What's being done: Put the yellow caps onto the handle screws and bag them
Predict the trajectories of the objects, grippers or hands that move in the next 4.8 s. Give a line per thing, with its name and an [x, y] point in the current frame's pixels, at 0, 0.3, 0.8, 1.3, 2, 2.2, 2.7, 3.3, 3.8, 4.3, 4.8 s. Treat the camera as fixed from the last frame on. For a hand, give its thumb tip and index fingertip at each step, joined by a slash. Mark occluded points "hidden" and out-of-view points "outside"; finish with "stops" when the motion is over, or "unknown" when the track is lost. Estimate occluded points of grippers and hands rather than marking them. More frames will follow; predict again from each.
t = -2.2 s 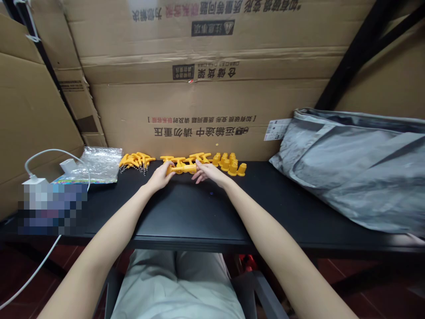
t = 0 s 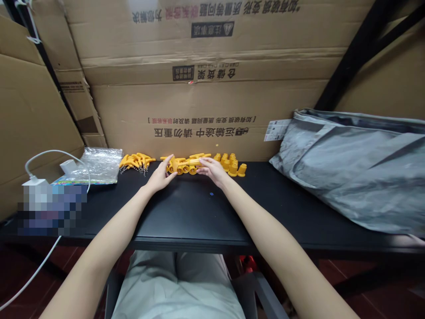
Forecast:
yellow handle screw: [177, 162] [199, 146] [191, 154] [190, 155] [189, 156] [189, 156] [189, 156] [189, 156] [189, 156] [189, 156] hidden
yellow cap: [195, 163] [212, 155] [193, 161] [190, 162] [189, 164] [189, 164] [189, 164] [189, 164] [189, 164] [189, 164] hidden
yellow handle screw: hidden hidden hidden hidden [146, 160] [149, 161] [160, 178] [165, 178] [165, 178] [164, 169] [171, 170]
yellow cap: [232, 171] [232, 171] [232, 171] [232, 171] [232, 171] [232, 171] [232, 171] [227, 172] [223, 172] [218, 165] [190, 167]
left hand: [175, 173]/[172, 156] [173, 174]/[173, 161] [173, 175]/[175, 167] [157, 167]/[158, 164] [146, 166]/[146, 164] [145, 161]/[147, 160] [162, 162]/[161, 165] [169, 176]/[164, 180] [170, 177]/[165, 180] [167, 170]/[165, 172] [168, 172]/[169, 171]
right hand: [198, 159]/[198, 160] [206, 155]/[211, 150] [196, 165]/[190, 160] [196, 171]/[189, 158] [201, 169]/[196, 156] [202, 169]/[197, 156] [204, 167]/[199, 156] [232, 165]/[235, 159] [221, 170]/[228, 164] [217, 164]/[219, 159] [195, 170]/[189, 164]

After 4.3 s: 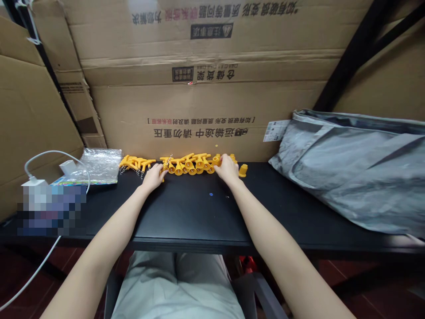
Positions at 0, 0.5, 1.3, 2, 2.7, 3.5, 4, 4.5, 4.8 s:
yellow handle screw: [163, 169] [170, 170] stops
yellow cap: [218, 166] [189, 168] stops
left hand: [167, 170]/[164, 173] [167, 173]/[168, 172] [169, 170]/[171, 167] stops
right hand: [217, 165]/[218, 159] [195, 170]/[188, 165] [188, 173]/[183, 167] [189, 175]/[187, 165] [190, 166]/[189, 164] [192, 164]/[192, 174] [190, 165]/[193, 175] [188, 166]/[192, 175] [191, 163]/[190, 173]

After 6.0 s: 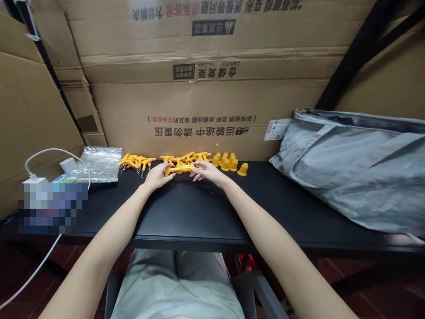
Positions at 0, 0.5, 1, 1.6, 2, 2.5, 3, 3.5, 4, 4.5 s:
yellow handle screw: [172, 170] [175, 159] [189, 149] [193, 154] [193, 154] [193, 154] [193, 154] [193, 154] [193, 154] hidden
yellow cap: [187, 167] [193, 158] [197, 159] [196, 162] [196, 164] [196, 164] [196, 164] [196, 164] [196, 164] hidden
yellow handle screw: hidden hidden hidden hidden hidden hidden [140, 164] [155, 167] [170, 175] [171, 177]
yellow cap: [243, 169] [243, 169] [243, 169] [243, 169] [243, 169] [233, 173] [224, 176] [223, 177] [223, 178] [204, 175]
left hand: [174, 174]/[172, 167] [173, 170]/[167, 153] [168, 171]/[169, 161] [169, 171]/[170, 163] [158, 166]/[160, 164] [148, 171]/[147, 166] [139, 168]/[142, 163] [149, 155]/[150, 158] [169, 169]/[165, 172] [172, 175]/[171, 176]
right hand: [190, 168]/[190, 165] [197, 158]/[199, 154] [197, 162]/[194, 155] [194, 166]/[192, 159] [199, 158]/[201, 144] [237, 166]/[240, 163] [220, 179]/[222, 176] [217, 177]/[222, 171] [218, 179]/[222, 172] [206, 180]/[209, 179]

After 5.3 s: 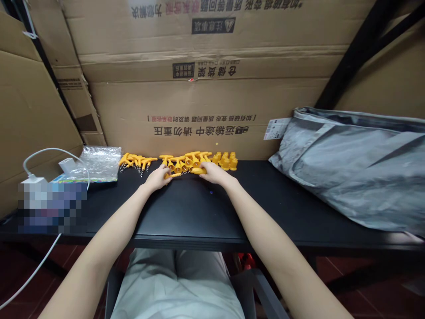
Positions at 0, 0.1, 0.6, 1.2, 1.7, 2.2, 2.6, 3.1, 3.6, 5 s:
yellow handle screw: [173, 175] [173, 175] [173, 173] [172, 171] [171, 170] [172, 170] [172, 171] [171, 170] [171, 170] [188, 145]
yellow cap: [197, 171] [196, 171] [196, 171] [188, 169] [187, 168] [187, 169] [187, 169] [185, 168] [186, 168] [200, 151]
left hand: [172, 178]/[171, 177] [172, 179]/[172, 177] [172, 175]/[172, 174] [173, 174]/[174, 170] [171, 172]/[171, 168] [171, 172]/[172, 168] [171, 172]/[172, 167] [173, 173]/[170, 169] [174, 172]/[171, 169] [167, 172]/[168, 166]
right hand: [201, 175]/[199, 172] [200, 175]/[197, 171] [200, 175]/[196, 170] [192, 173]/[187, 168] [190, 173]/[184, 164] [189, 162]/[191, 171] [188, 164]/[191, 170] [189, 171]/[188, 165] [189, 168]/[188, 169] [193, 154]/[195, 146]

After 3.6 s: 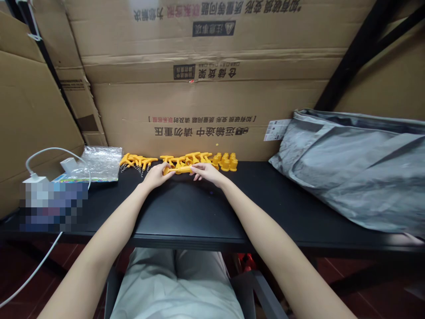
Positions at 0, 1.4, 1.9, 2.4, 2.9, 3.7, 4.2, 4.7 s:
yellow handle screw: [171, 170] [188, 145] [186, 155] [187, 155] hidden hidden hidden hidden
yellow cap: [186, 168] [200, 151] [194, 157] [189, 161] hidden hidden hidden hidden
yellow handle screw: hidden hidden hidden [150, 161] [150, 161] [151, 163] [157, 174] [160, 172]
yellow cap: [233, 166] [233, 166] [233, 166] [233, 166] [230, 161] [225, 162] [227, 161] [237, 163]
left hand: [174, 172]/[171, 169] [167, 172]/[168, 166] [158, 168]/[159, 168] [150, 171]/[148, 166] [152, 171]/[152, 169] [141, 156]/[143, 156] [153, 155]/[153, 158] [163, 170]/[160, 173]
right hand: [189, 168]/[188, 169] [193, 154]/[196, 146] [185, 164]/[178, 160] [205, 158]/[202, 149] [227, 160]/[223, 156] [223, 162]/[220, 157] [226, 160]/[222, 156] [237, 165]/[234, 164]

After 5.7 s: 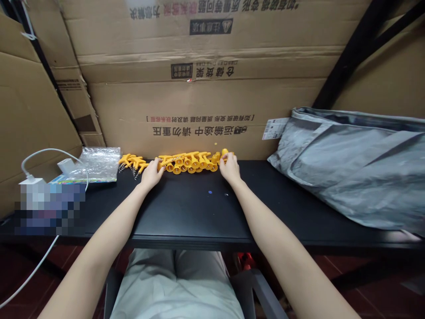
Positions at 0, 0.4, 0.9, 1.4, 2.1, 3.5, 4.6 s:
yellow handle screw: [161, 166] [168, 168] [168, 169] [169, 170] stops
yellow cap: [224, 154] [196, 163] [196, 166] [197, 167] [189, 168] stops
left hand: [164, 167]/[163, 162] [167, 171]/[169, 164] [165, 172]/[167, 166] [166, 173]/[169, 167] [168, 173]/[170, 167] [170, 175]/[173, 169] [173, 172]/[170, 169]
right hand: [222, 160]/[221, 157] [199, 168]/[194, 160] [200, 170]/[194, 164] [202, 169]/[194, 164] [190, 172]/[190, 165] [190, 164]/[194, 178] [190, 168]/[189, 169]

